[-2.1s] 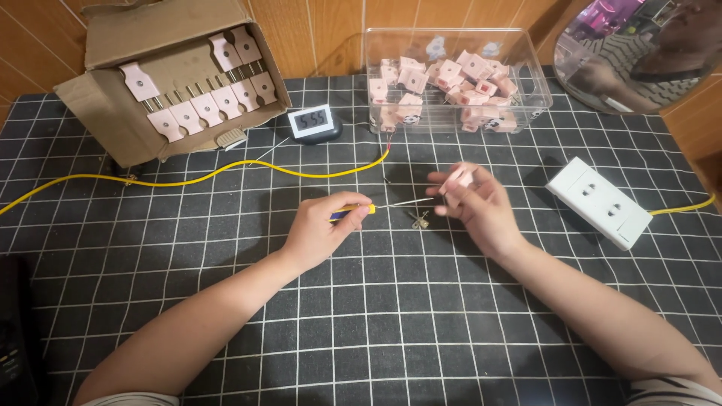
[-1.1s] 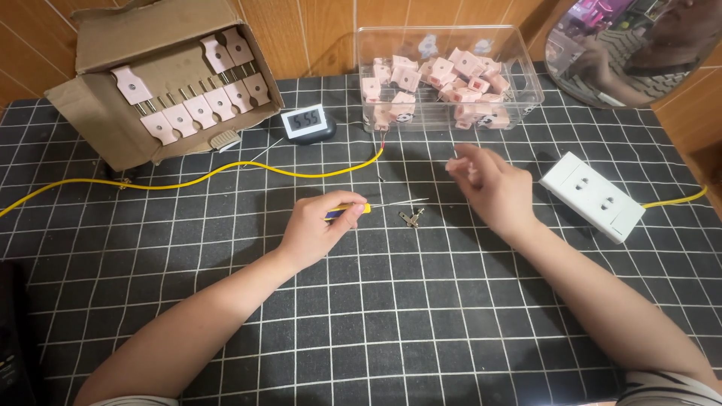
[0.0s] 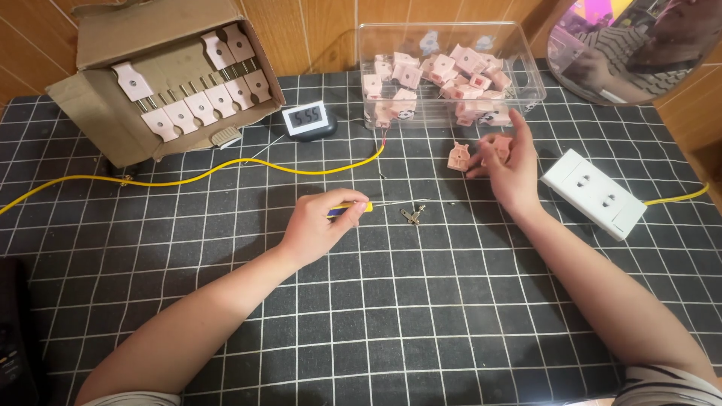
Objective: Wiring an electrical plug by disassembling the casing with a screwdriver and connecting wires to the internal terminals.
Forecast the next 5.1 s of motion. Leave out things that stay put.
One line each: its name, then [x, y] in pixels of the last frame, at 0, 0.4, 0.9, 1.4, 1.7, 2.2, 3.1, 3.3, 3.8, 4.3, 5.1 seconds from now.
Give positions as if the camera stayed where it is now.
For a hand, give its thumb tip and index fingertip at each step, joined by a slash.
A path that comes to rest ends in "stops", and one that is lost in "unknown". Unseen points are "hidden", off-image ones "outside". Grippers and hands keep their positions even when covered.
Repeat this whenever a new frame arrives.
pink plug casing half: [499, 147] [488, 145] [465, 151] [464, 159] stops
metal plug prong: [417, 212] [417, 212] [417, 212] [417, 212] [417, 210] [430, 197] [432, 192] [438, 185] [434, 193] [433, 193] [424, 205]
right hand: [488, 145]/[517, 113] [474, 150]/[490, 124] [476, 152]/[469, 137] [450, 175]/[447, 168] [419, 219]/[415, 209] [430, 198]/[427, 192] [436, 189]/[432, 185] [440, 184]/[435, 178] [436, 191]/[430, 184] [433, 192]/[431, 187] [429, 203]/[424, 198]

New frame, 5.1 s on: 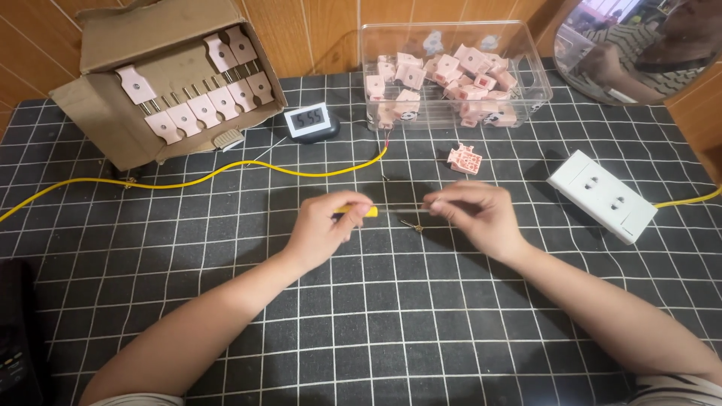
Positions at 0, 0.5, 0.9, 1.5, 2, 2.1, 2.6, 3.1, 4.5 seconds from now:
metal plug prong: [426, 206] [441, 188] [440, 190] [438, 192] [436, 198] [436, 199] [436, 199] [434, 200] [438, 195]
right hand: [431, 204]/[426, 199] [442, 187]/[437, 180] [441, 190]/[436, 184] [435, 195]/[434, 192] [437, 197]/[433, 193] [433, 199]/[429, 196] [436, 196]/[434, 192] stops

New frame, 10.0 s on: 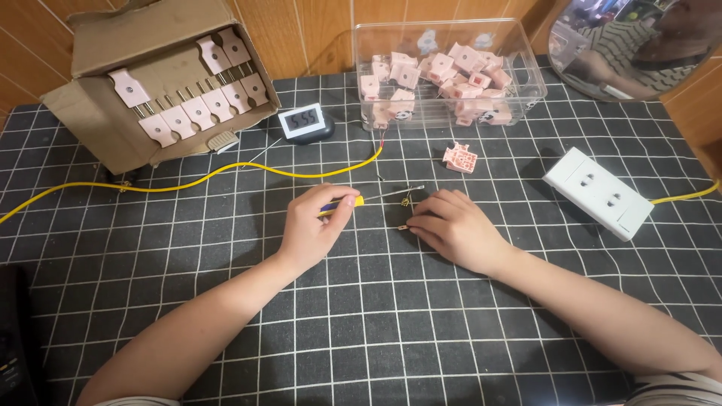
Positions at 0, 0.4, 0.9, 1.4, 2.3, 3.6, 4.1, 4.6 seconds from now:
metal plug prong: [405, 228] [420, 198] [431, 186] [434, 188] stops
left hand: [353, 198]/[359, 195] [349, 195]/[356, 192] [360, 203]/[363, 192] [361, 205]/[366, 192] [359, 208]/[365, 199] [365, 212]/[370, 191] [354, 202]/[365, 196] [364, 206]/[369, 185]
right hand: [414, 227]/[414, 225] [426, 204]/[424, 194] [432, 190]/[431, 181] [437, 185]/[434, 180] [431, 193]/[432, 188] stops

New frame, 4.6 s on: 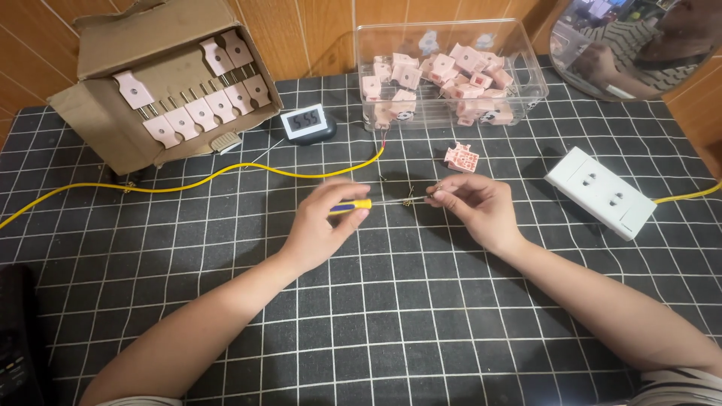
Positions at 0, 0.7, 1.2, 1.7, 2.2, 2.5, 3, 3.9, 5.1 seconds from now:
yellow-handled screwdriver: [364, 204] [363, 205] [375, 229] [381, 238] [381, 238] [381, 238] [381, 238] [381, 238] [366, 208]
metal plug prong: [432, 193] [431, 194] [444, 178] [441, 185] [434, 193] [434, 193] [430, 199] [428, 201] [435, 192]
yellow electrical cable: [211, 176] [211, 176] [211, 176] [211, 176] [213, 206] [221, 210] [218, 202] [223, 212] [227, 220]
left hand: [365, 207]/[370, 186] [365, 211]/[368, 191] [380, 234]/[381, 222] [342, 197]/[345, 179] [349, 204]/[359, 190] [368, 216]/[376, 205] [371, 220]/[379, 215] [375, 229]/[383, 225] [364, 210]/[369, 202]
right hand: [432, 195]/[432, 189] [434, 195]/[434, 189] [445, 177]/[444, 172] [441, 181]/[440, 176] [435, 189]/[433, 186] [439, 187]/[434, 184] [435, 196]/[429, 192] [430, 198]/[425, 198] [438, 188]/[436, 185]

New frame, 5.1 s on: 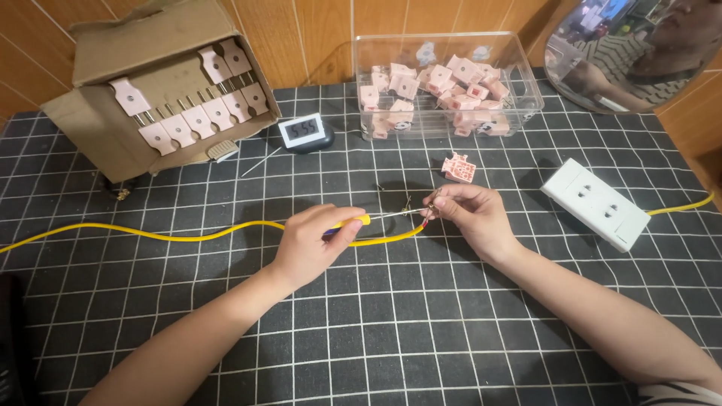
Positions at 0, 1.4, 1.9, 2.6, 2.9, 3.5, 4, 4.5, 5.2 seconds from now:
yellow-handled screwdriver: [363, 220] [367, 222] [365, 222] [364, 223] [368, 227] [364, 259] [362, 258] [358, 250] [352, 244]
metal plug prong: [432, 203] [430, 205] [429, 204] [429, 204] [429, 208] [434, 202] [422, 189] [429, 193] [414, 178]
left hand: [361, 222]/[366, 213] [364, 229]/[371, 216] [358, 226]/[364, 216] [364, 228]/[368, 216] [362, 235]/[373, 227] [372, 254]/[372, 242] [372, 250]/[368, 241] [369, 243]/[369, 234] [365, 239]/[364, 228]
right hand: [435, 199]/[433, 196] [430, 202]/[430, 197] [429, 203]/[428, 197] [427, 203]/[427, 197] [428, 207]/[427, 203] [439, 196]/[431, 197] [433, 206]/[428, 194] [433, 204]/[429, 207] [419, 222]/[415, 201]

